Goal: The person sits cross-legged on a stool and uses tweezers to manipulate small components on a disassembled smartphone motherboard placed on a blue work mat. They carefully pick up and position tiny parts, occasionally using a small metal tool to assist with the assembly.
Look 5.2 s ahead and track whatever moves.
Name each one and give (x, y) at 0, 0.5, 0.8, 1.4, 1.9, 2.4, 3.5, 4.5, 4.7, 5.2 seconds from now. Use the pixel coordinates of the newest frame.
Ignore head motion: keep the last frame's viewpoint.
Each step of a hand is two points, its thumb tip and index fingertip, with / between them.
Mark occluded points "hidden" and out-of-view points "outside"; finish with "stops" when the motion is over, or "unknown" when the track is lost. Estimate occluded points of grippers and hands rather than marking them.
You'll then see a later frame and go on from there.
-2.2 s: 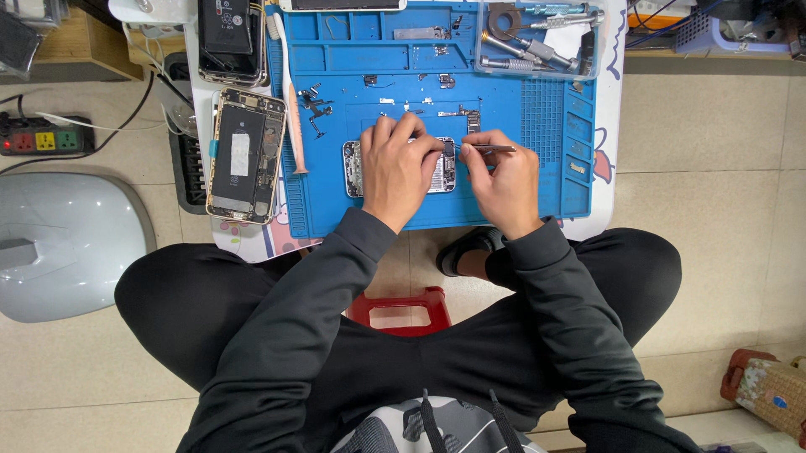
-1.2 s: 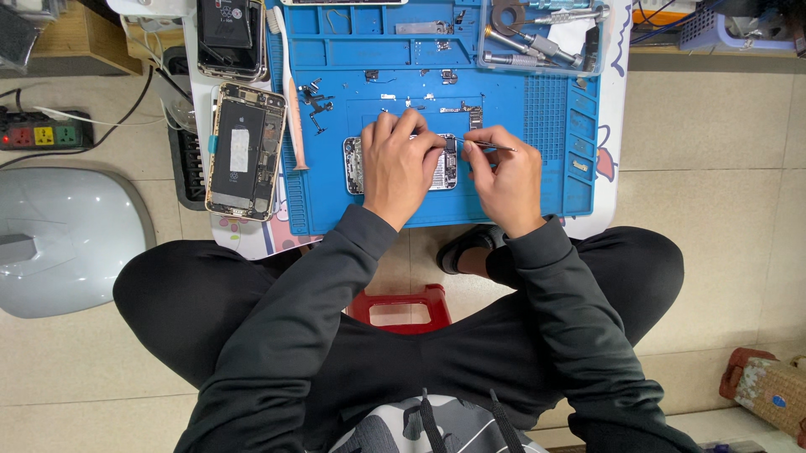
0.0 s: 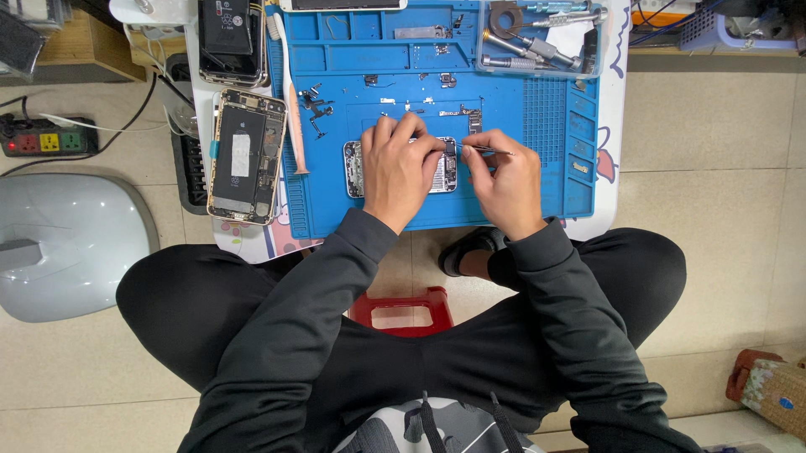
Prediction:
metal tweezers: (482, 150) (481, 151) (482, 151) (484, 150) (484, 149) (498, 148) (490, 128) (475, 134) stops
right hand: (470, 147)/(464, 142) (469, 148)/(463, 143) (469, 148)/(464, 142) (469, 147)/(463, 142) (468, 147)/(464, 141) (477, 141)/(468, 134) (488, 127)/(485, 125) (478, 133)/(482, 135) stops

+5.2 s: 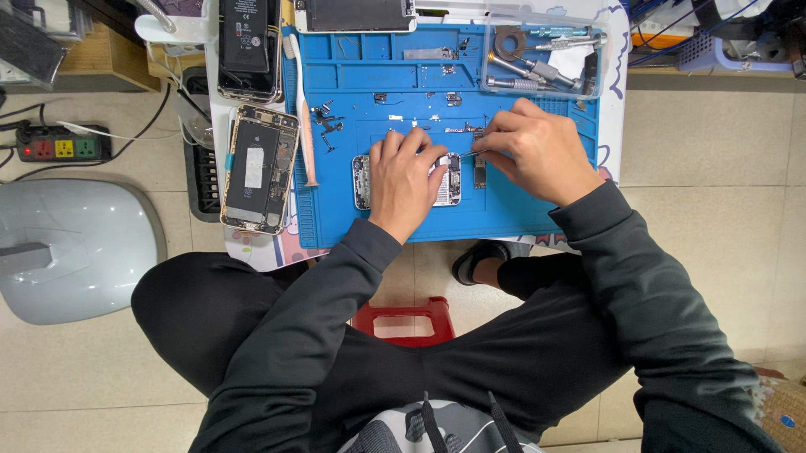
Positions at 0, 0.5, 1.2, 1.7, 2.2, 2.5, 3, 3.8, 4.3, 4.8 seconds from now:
metal tweezers: (479, 152) (482, 149) (494, 146) (492, 149) (490, 149) (491, 149) (494, 143) (516, 144) (514, 165) (514, 165)
right hand: (485, 151)/(487, 152) (480, 150)/(485, 151) (487, 144)/(482, 145) (485, 146)/(481, 146) (486, 150)/(480, 149) (487, 148)/(481, 147) (492, 141)/(483, 138) (518, 151)/(520, 134) (520, 146)/(522, 134) (550, 73)/(554, 60)

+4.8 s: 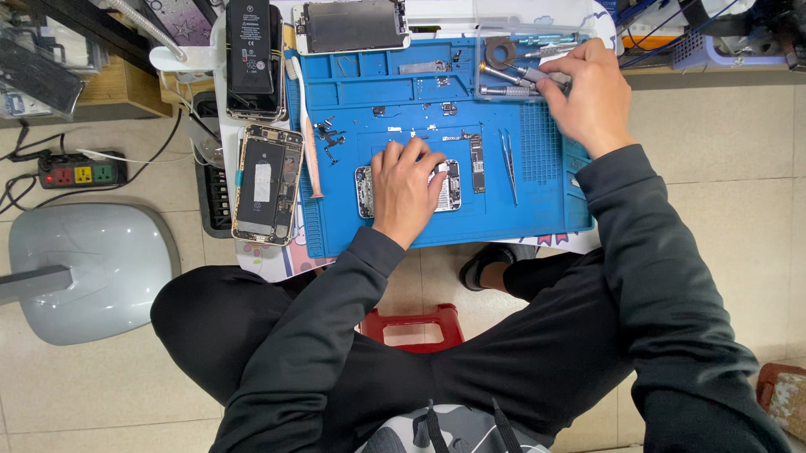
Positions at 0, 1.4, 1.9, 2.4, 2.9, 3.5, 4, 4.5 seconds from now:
thick silver precision screwdriver: (539, 77) (486, 138) (481, 142) (479, 145) (473, 162) (471, 154) hidden hidden
right hand: (540, 80)/(544, 67) (471, 148)/(469, 144) (466, 153)/(464, 149) (465, 156)/(464, 151) (457, 160)/(454, 133) (455, 144)/(453, 139) (459, 141)/(447, 139) (450, 143)/(451, 133)

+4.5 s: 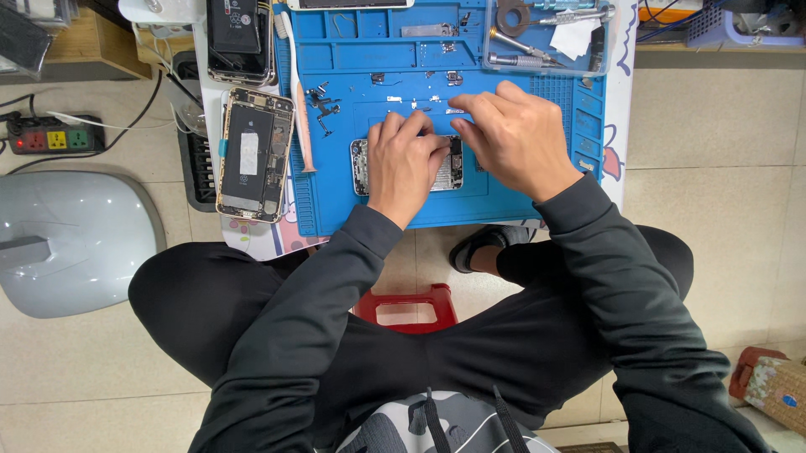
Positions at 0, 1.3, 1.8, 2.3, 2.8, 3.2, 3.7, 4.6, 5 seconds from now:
thick silver precision screwdriver: hidden hidden hidden (475, 133) (479, 131) (504, 109) (567, 34) (555, 36) (564, 25)
left hand: (447, 145)/(445, 144) (448, 145)/(444, 145) (448, 143)/(444, 145) (439, 155)/(442, 145) (422, 169)/(416, 149) (425, 168)/(419, 147) (425, 171)/(419, 145) (425, 169)/(423, 144) (425, 168)/(426, 143)
right hand: (457, 115)/(458, 104) (461, 116)/(454, 111) (461, 116)/(451, 102) (457, 126)/(452, 107) (461, 127)/(456, 104) (507, 88)/(504, 81) (589, 30)/(584, 24) (567, 36)/(565, 30) (584, 28)/(578, 22)

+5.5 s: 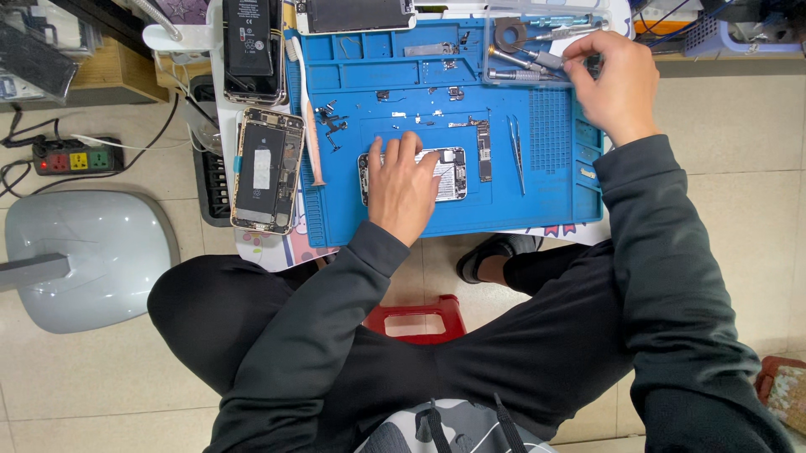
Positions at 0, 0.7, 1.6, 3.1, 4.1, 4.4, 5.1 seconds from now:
left hand: (436, 177)/(432, 159) (428, 178)/(426, 173) (441, 155)/(431, 153) (439, 164)/(438, 165) stops
right hand: (571, 61)/(567, 57) (469, 156)/(471, 148) (452, 162)/(456, 153) (454, 159)/(455, 150) (479, 142)/(481, 136) (455, 160)/(457, 153) (454, 161)/(460, 155)

